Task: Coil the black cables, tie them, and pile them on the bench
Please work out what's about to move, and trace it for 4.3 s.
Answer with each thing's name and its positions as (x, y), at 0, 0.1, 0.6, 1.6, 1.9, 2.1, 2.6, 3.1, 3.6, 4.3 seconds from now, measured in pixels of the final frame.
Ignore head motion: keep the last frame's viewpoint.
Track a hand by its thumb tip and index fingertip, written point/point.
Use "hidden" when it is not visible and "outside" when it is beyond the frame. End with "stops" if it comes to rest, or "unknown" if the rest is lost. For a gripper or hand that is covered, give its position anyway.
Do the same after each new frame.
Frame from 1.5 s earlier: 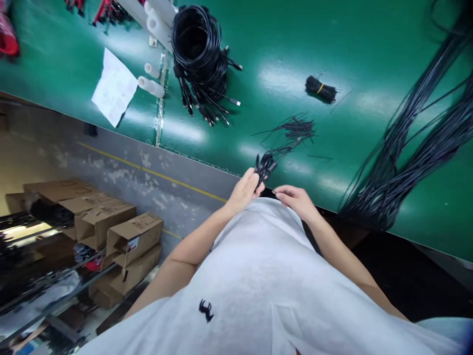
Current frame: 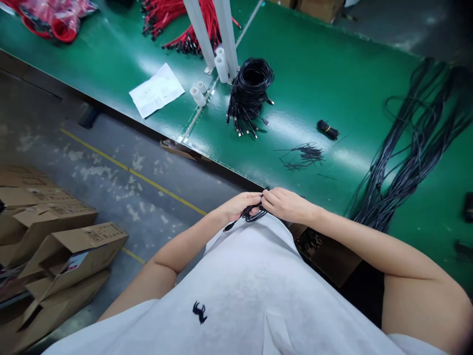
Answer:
coiled black cable: (253, 212) (255, 212) (263, 203) (275, 164) (272, 193) (283, 188) (279, 165) (292, 184) (273, 143) (248, 76)
left hand: (265, 197)/(264, 203) (268, 196)/(266, 201) (275, 187)/(279, 180) (285, 196)/(290, 199) (279, 185)/(281, 177) (277, 186)/(279, 178) (278, 198)/(284, 201) (288, 173)/(290, 171) (292, 153)/(293, 152) (233, 68)/(233, 62)
right hand: (265, 203)/(266, 202) (266, 201)/(266, 198) (275, 186)/(278, 187) (277, 174)/(277, 177) (278, 177)/(278, 179) (277, 177)/(277, 179) (275, 178)/(275, 180) (287, 165)/(284, 166) (288, 161)/(291, 167) (282, 179)/(282, 182)

